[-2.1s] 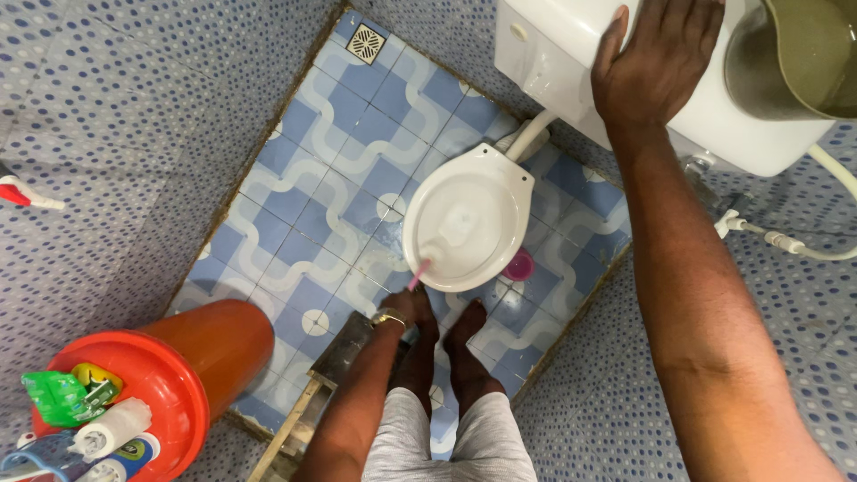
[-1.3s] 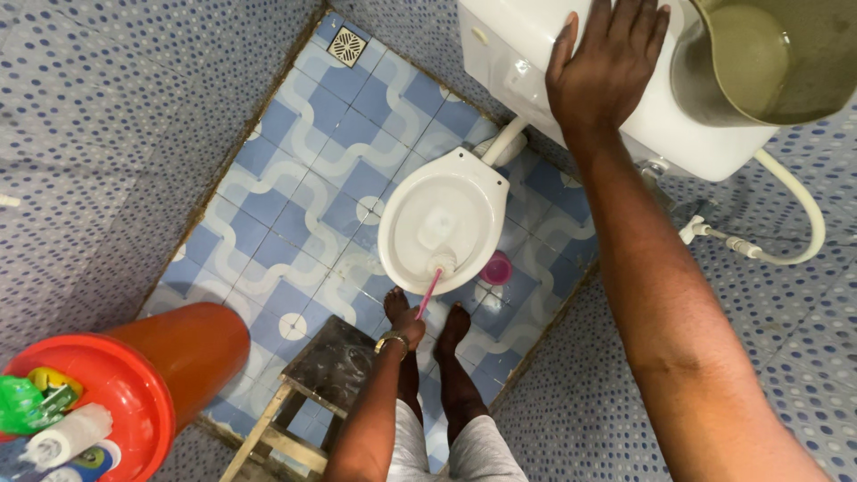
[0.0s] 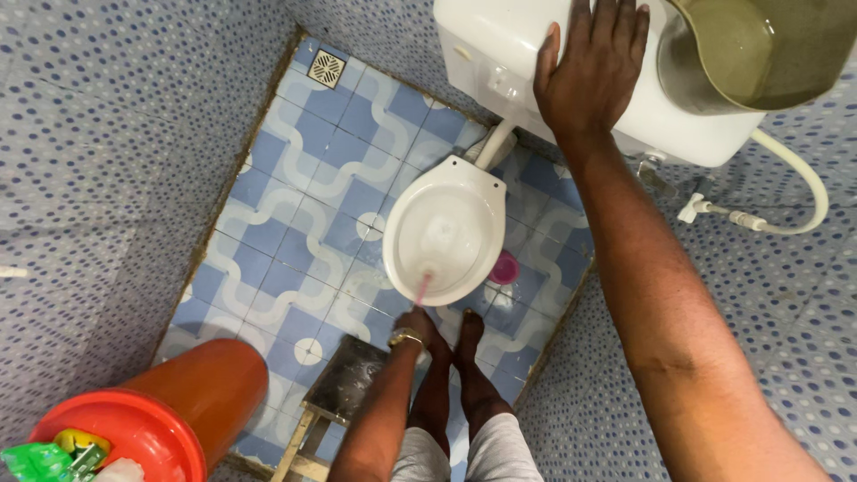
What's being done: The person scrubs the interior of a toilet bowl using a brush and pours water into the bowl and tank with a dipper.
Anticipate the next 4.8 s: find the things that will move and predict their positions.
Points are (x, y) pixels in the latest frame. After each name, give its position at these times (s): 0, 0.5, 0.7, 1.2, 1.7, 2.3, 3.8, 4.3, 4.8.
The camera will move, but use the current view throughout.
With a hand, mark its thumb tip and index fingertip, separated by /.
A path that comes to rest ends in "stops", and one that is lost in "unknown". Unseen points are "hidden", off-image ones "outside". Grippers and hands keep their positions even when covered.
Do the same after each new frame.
pink-handled toilet brush: (424, 283) (419, 283) (443, 289) (431, 289) (440, 289) (441, 286) (405, 285) (453, 286) (417, 296)
left hand: (426, 319)/(417, 311) (422, 315)/(411, 310) (444, 330)/(435, 317) (431, 318)/(424, 316) (442, 325)/(432, 318) (434, 322)/(427, 311) (397, 328)/(393, 309) (452, 332)/(444, 314) (404, 339)/(403, 318)
right hand: (563, 35)/outside (562, 31)/outside (562, 34)/outside (511, 59)/outside (499, 75)/(543, 2) (517, 74)/(552, 16) (514, 76)/(552, 19) (514, 76)/(551, 21) (512, 71)/(548, 13)

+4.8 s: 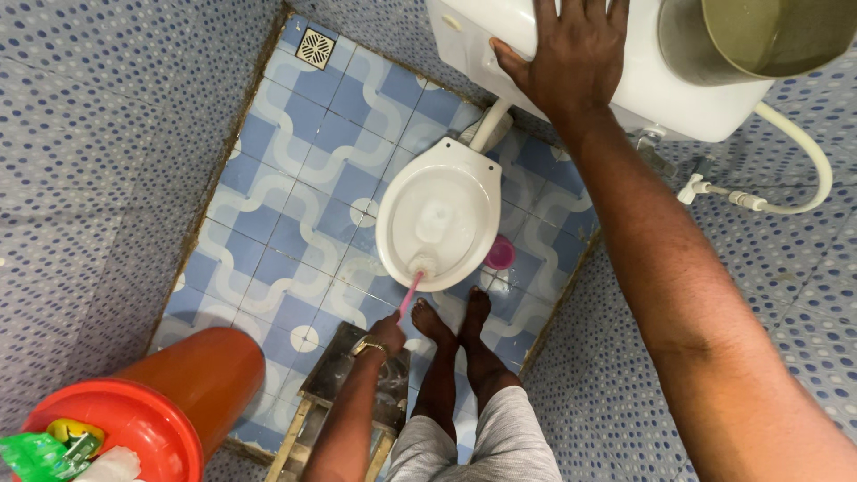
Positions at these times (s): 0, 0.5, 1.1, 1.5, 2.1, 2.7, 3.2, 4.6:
pink-handled toilet brush: (414, 285) (463, 253) (433, 285) (461, 247) (400, 282) (416, 221) (409, 232) (412, 269)
left hand: (401, 329)/(400, 308) (466, 296)/(457, 282) (426, 332)/(421, 309) (458, 290)/(452, 275) (394, 339)/(378, 311) (421, 257)/(424, 257) (412, 254)/(412, 254) (420, 288)/(419, 293)

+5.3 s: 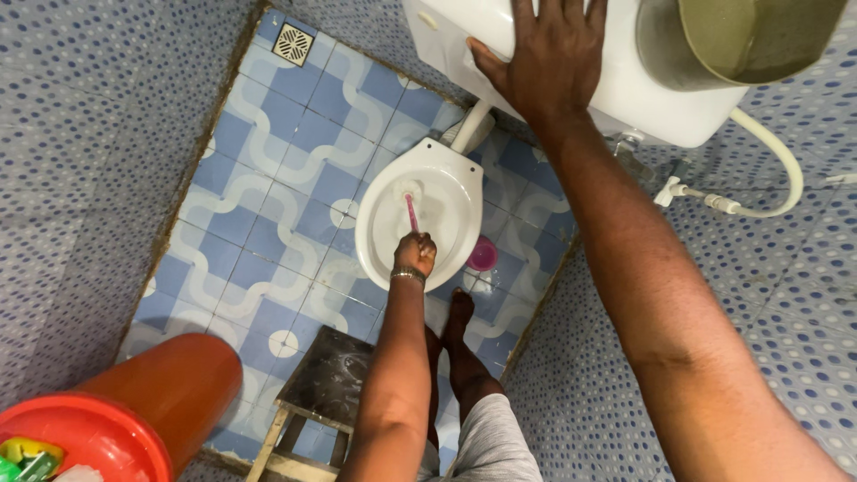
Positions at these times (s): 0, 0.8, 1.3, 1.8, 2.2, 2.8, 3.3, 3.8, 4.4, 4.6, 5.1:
pink-handled toilet brush: (411, 209) (446, 233) (389, 222) (423, 208) (455, 232) (456, 243) (386, 288) (426, 281) (400, 271) (388, 286) (429, 274)
left hand: (418, 231)/(418, 233) (455, 284)/(435, 262) (398, 266)/(378, 249) (434, 243)/(426, 239) (461, 281)/(447, 259) (460, 299)/(447, 279) (373, 342)/(368, 321) (415, 323)/(415, 315) (395, 307)/(388, 303) (371, 324)/(366, 313) (425, 312)/(419, 307)

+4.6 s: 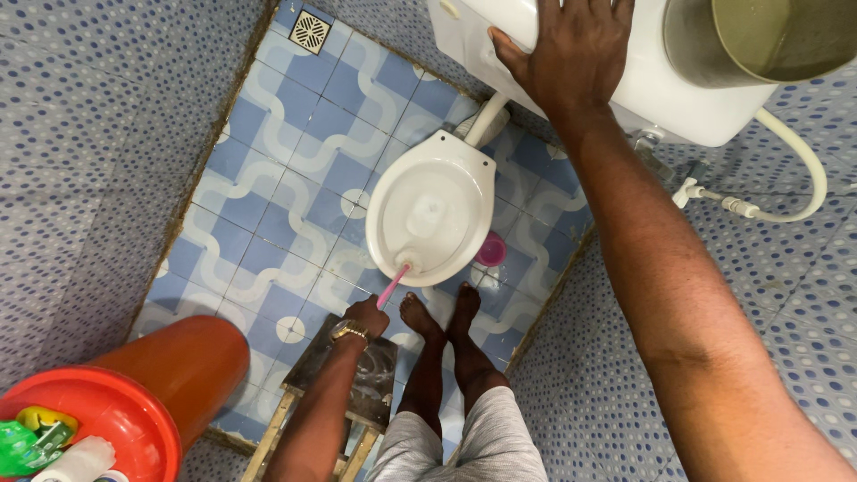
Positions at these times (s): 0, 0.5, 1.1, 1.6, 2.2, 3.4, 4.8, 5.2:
pink-handled toilet brush: (398, 277) (440, 266) (387, 272) (393, 218) (396, 268) (408, 279) (423, 277) (408, 270)
olive-green plastic dipper: (761, 39) (761, 39) (761, 39) (761, 39) (761, 39) hidden (478, 244) (477, 216)
left hand: (380, 314)/(376, 302) (434, 304)/(428, 299) (378, 317)/(369, 304) (388, 268)/(382, 247) (391, 313)/(385, 296) (412, 313)/(402, 312) (419, 311)/(416, 307) (413, 305)/(404, 302)

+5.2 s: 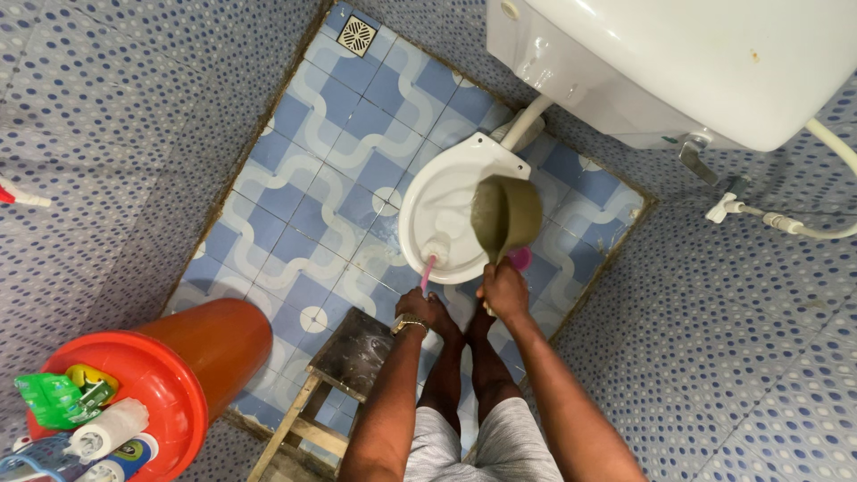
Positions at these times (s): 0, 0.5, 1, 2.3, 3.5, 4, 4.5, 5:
pink-handled toilet brush: (430, 265) (441, 273) (431, 263) (449, 269) (432, 271) stops
olive-green plastic dipper: (506, 218) (520, 244) (501, 252) (549, 144) (793, 35) stops
right hand: (490, 265)/(491, 272) (504, 289)/(505, 297) (497, 303)/(510, 303) (541, 230)/(516, 237) (755, 77)/(712, 77) (669, 146)/(652, 124) (577, 11)/outside (593, 34)/outside

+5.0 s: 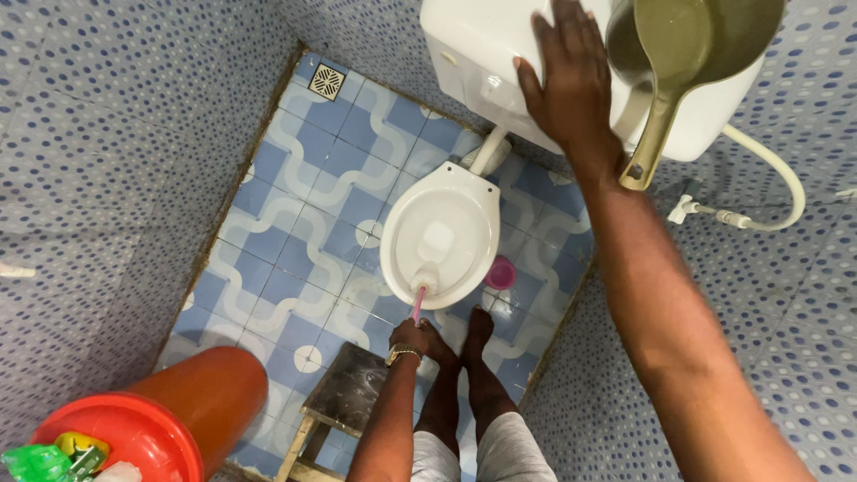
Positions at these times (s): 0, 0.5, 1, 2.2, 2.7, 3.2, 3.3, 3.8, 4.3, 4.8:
pink-handled toilet brush: (420, 295) (406, 285) (442, 289) (419, 296) (423, 296) (419, 295) (412, 291) (425, 296) (460, 262) (413, 302)
olive-green plastic dipper: (691, 47) (691, 47) (691, 47) (701, 47) (728, 42) (707, 44) stops
left hand: (425, 323)/(416, 328) (423, 322)/(407, 319) (434, 323)/(429, 317) (422, 326)/(412, 326) (422, 325)/(417, 327) (421, 324)/(413, 326) (421, 323)/(409, 325) (421, 324)/(415, 325) (457, 301)/(451, 288) (405, 348)/(402, 327)
right hand: (522, 64)/(536, 23) (574, 191)/(570, 178) (663, 155)/(713, 132) (648, 101)/(645, 80) (645, 42)/(652, 8) (572, 58)/(580, 38) (524, 77)/(529, 52) (491, 86)/(494, 11) (489, 85)/(495, 14) (492, 85)/(497, 18)

